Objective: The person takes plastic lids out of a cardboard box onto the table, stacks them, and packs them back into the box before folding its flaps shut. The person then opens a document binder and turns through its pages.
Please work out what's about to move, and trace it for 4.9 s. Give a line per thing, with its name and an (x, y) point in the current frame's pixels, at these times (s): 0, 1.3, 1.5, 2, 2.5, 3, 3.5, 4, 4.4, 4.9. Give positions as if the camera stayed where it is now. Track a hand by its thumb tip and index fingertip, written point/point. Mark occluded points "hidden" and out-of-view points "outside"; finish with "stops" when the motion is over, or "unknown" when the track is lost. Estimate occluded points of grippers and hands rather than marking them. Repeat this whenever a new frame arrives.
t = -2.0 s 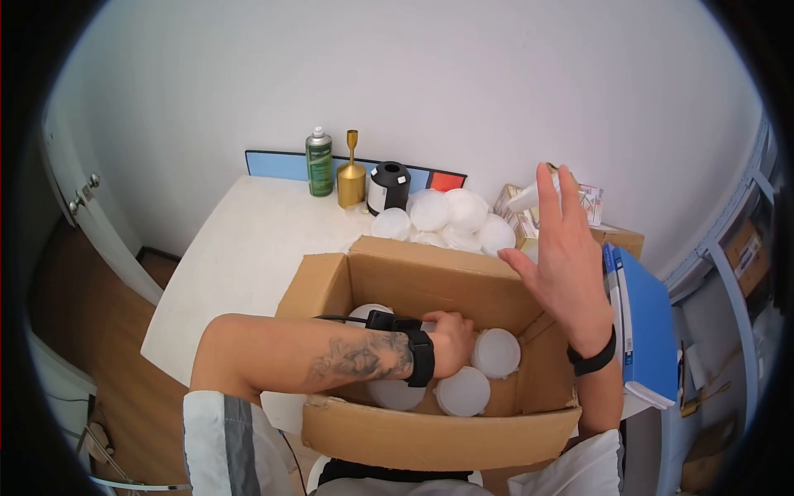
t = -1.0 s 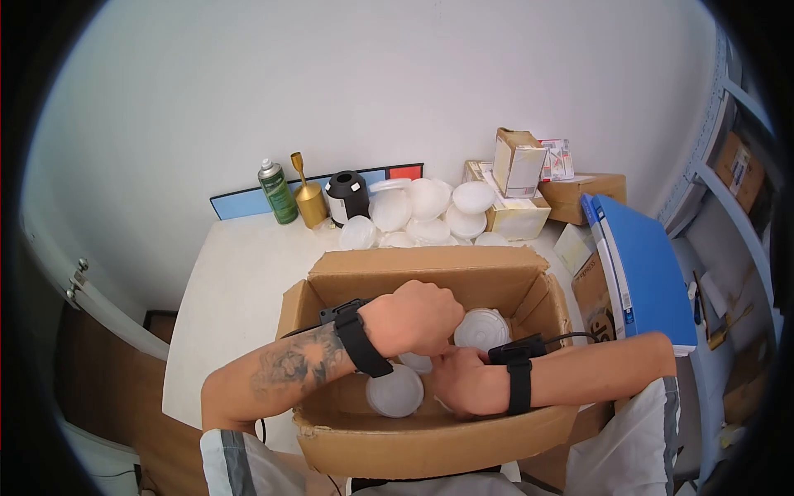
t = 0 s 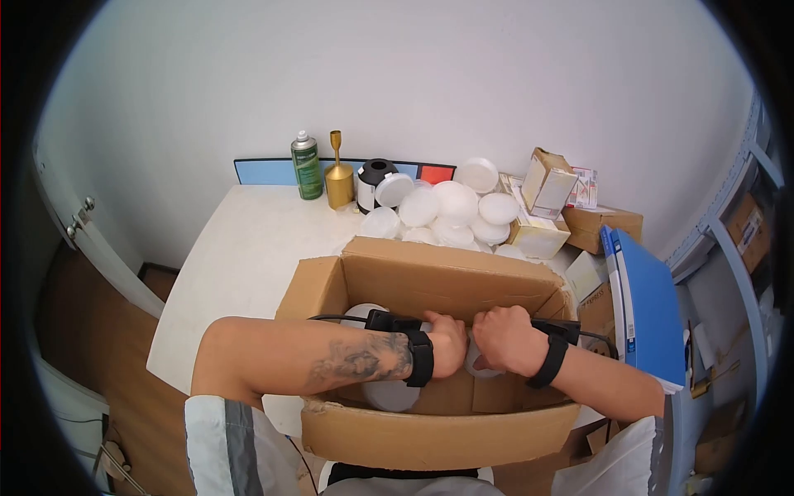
small stack of white plastic lids: (476, 175) (449, 208) stops
small stack of white plastic lids: (484, 357) (496, 162) (471, 184) stops
thin stack of translucent plastic lids: (391, 388) (399, 391) (398, 393) (425, 382) (499, 218) (499, 218) (499, 218) (499, 218) (499, 218) hidden
translucent round plastic lid: hidden hidden hidden hidden (401, 387) (450, 315) (501, 236) stops
small stack of white plastic lids: (366, 321) (366, 321) (366, 321) (371, 332) (376, 343) (378, 351) (381, 359) (477, 242) (473, 246) hidden
small stack of white plastic lids: hidden hidden hidden hidden hidden hidden hidden (394, 345) (381, 344) (378, 349)
left hand: (433, 363)/(446, 343) (406, 387)/(412, 379) (414, 381)/(419, 376) (440, 371)/(436, 352) (407, 338)/(400, 314) (400, 338)/(406, 328) (394, 359)/(398, 340) (447, 318)/(433, 284) (388, 355)/(392, 329) (377, 376)/(389, 344)
right hand: (479, 367)/(492, 335) (496, 240)/(540, 187) (474, 357)/(483, 339) (460, 370)/(458, 359) (426, 401)/(416, 364) (476, 312)/(490, 288) (459, 372)/(473, 349) (454, 374)/(462, 349) stops

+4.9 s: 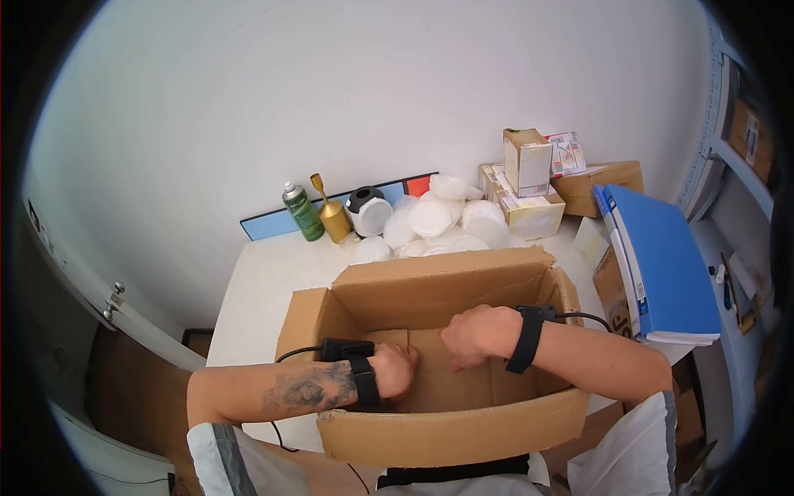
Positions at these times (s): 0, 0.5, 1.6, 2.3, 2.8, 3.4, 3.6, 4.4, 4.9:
open brown cardboard box: (443, 357) (443, 357) (443, 357) (446, 361) (431, 382) (200, 288) (234, 338) (246, 331) (244, 340)
small stack of white plastic lids: (391, 362) (421, 337) (337, 258) (345, 259) (345, 259) hidden hidden hidden hidden
thin stack of translucent plastic lids: hidden (429, 369) (426, 384) (447, 251) (470, 257) hidden hidden hidden hidden
left hand: (396, 387)/(403, 356) (410, 373)/(409, 312) (420, 270)/(408, 256) (411, 301)/(405, 278) (373, 309)/(369, 299) (143, 310)/(143, 304) (181, 334)/(178, 329) (266, 395)/(246, 345) (367, 311)/(355, 260)
right hand: (455, 372)/(468, 349) (456, 369)/(463, 333) (442, 388)/(435, 358) (460, 218)/(480, 181) (554, 287)/(566, 234) (511, 326)/(524, 294) (504, 330)/(517, 299) (438, 334)/(453, 307) (442, 318)/(453, 294)

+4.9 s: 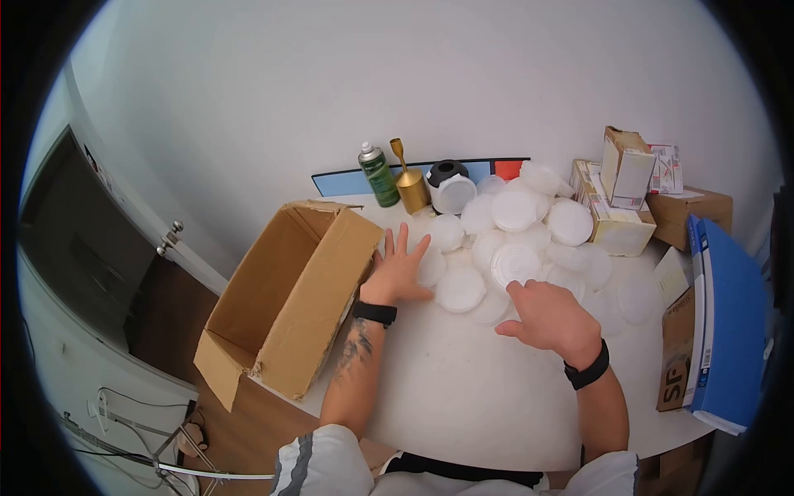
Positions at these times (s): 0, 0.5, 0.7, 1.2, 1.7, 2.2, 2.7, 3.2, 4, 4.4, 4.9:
stack of round white plastic lids: (459, 289) (476, 295) (484, 298) (461, 287) (454, 252) (491, 267) (296, 272) (282, 349) stops
stack of round white plastic lids: hidden hidden hidden hidden hidden hidden hidden hidden (461, 251) (494, 249) (485, 229)
left hand: (425, 296)/(424, 239) (464, 320)/(467, 278) (465, 323)/(473, 279) (452, 327)/(456, 283) (447, 268)/(459, 232) (430, 226)/(480, 235) (430, 281)/(423, 267) (416, 283)/(407, 269) (482, 302)/(462, 275) (490, 261)/(466, 238) (467, 212)/(466, 200)
right hand: (502, 329)/(521, 303) (479, 311)/(490, 287) (502, 303)/(516, 281) (469, 299)/(476, 268) (455, 291)/(468, 245) (457, 299)/(467, 252) (257, 316)/(234, 273) (270, 343)/(286, 308) (462, 276)/(483, 245) (511, 285)/(532, 233) (471, 262)/(485, 214)

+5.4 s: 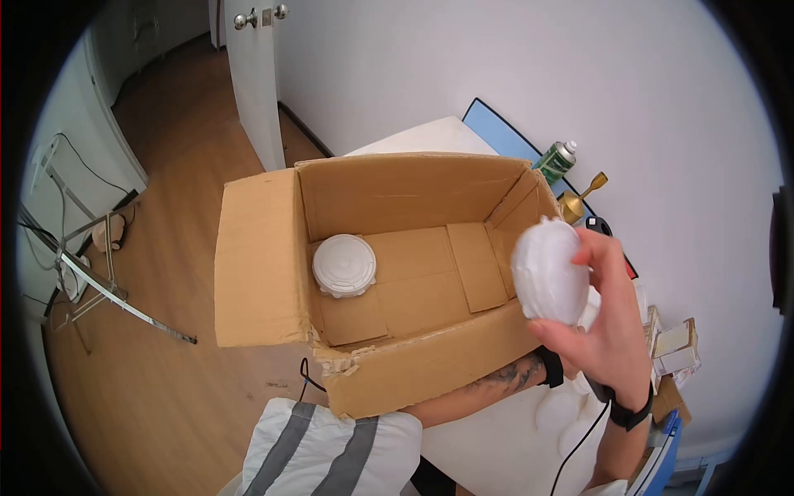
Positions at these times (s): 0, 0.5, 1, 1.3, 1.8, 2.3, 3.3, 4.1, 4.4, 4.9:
stack of round white plastic lids: (548, 273) (405, 254) stops
stack of round white plastic lids: hidden hidden (597, 371) (595, 368) (627, 375) (610, 371) (623, 378) (639, 400) (621, 380) (619, 372)
left hand: (555, 346)/(560, 329) (561, 320)/(560, 306) (572, 350)/(576, 324) (581, 356)/(582, 342) (583, 389)/(584, 353) (581, 376)/(578, 348) (596, 376)/(591, 357) (636, 353)/(637, 357) (630, 382)/(627, 382) (647, 341)/(643, 368)
right hand: (541, 326)/(578, 257) (546, 288)/(565, 237) (576, 412)/(595, 402) (583, 396)/(606, 370) (620, 386)/(625, 380) (615, 389)/(622, 376) (637, 383)/(634, 372) (650, 410)/(652, 382) (640, 389)/(643, 371) (632, 383)/(644, 367)

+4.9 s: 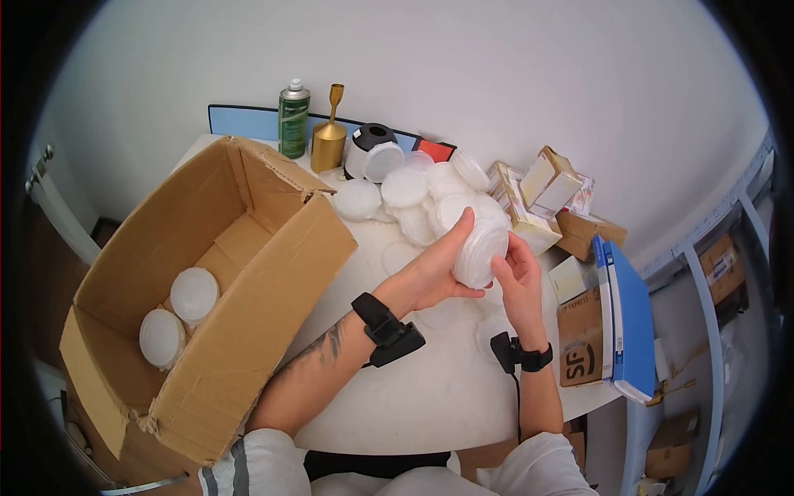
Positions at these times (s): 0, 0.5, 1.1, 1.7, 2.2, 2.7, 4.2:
stack of round white plastic lids: (481, 252) (484, 248) (243, 200) (232, 255) stops
stack of round white plastic lids: hidden hidden hidden (428, 304) (449, 309) (468, 264) (478, 288)
left hand: (466, 209)/(495, 234) (468, 212)/(502, 230) (446, 233)/(465, 224) (398, 256)/(398, 241) (407, 290)/(400, 255) (471, 246)/(468, 248) (483, 259)/(489, 271)
right hand: (493, 258)/(499, 232) (462, 281)/(494, 251) (195, 265)/(204, 193) (449, 280)/(459, 258) (451, 336)/(459, 290) (489, 309)/(524, 280) (466, 309)/(496, 276)

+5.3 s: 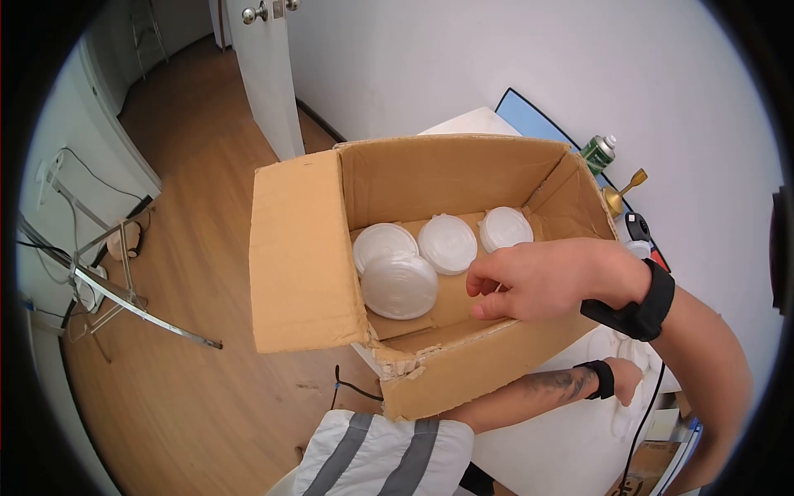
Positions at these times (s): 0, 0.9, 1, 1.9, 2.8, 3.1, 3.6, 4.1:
stack of round white plastic lids: (399, 284) (404, 351) (403, 353) (390, 302) (383, 287) stops
small stack of white plastic lids: hidden hidden hidden hidden (658, 335) (655, 339) (677, 360) (668, 356)
left hand: (623, 399)/(623, 388) (579, 378)/(579, 363) (574, 371)/(574, 357) (525, 325)/(522, 312) (626, 351)/(636, 329) (601, 368)/(609, 345) (640, 339)/(635, 326) (625, 349)/(630, 338)
right hand: (472, 309)/(483, 294) (431, 351)/(428, 306) (415, 354)/(414, 313) (420, 344)/(429, 325) (702, 280)/(713, 276) (635, 352)/(658, 336) (677, 359)/(681, 353) (670, 351)/(675, 345)

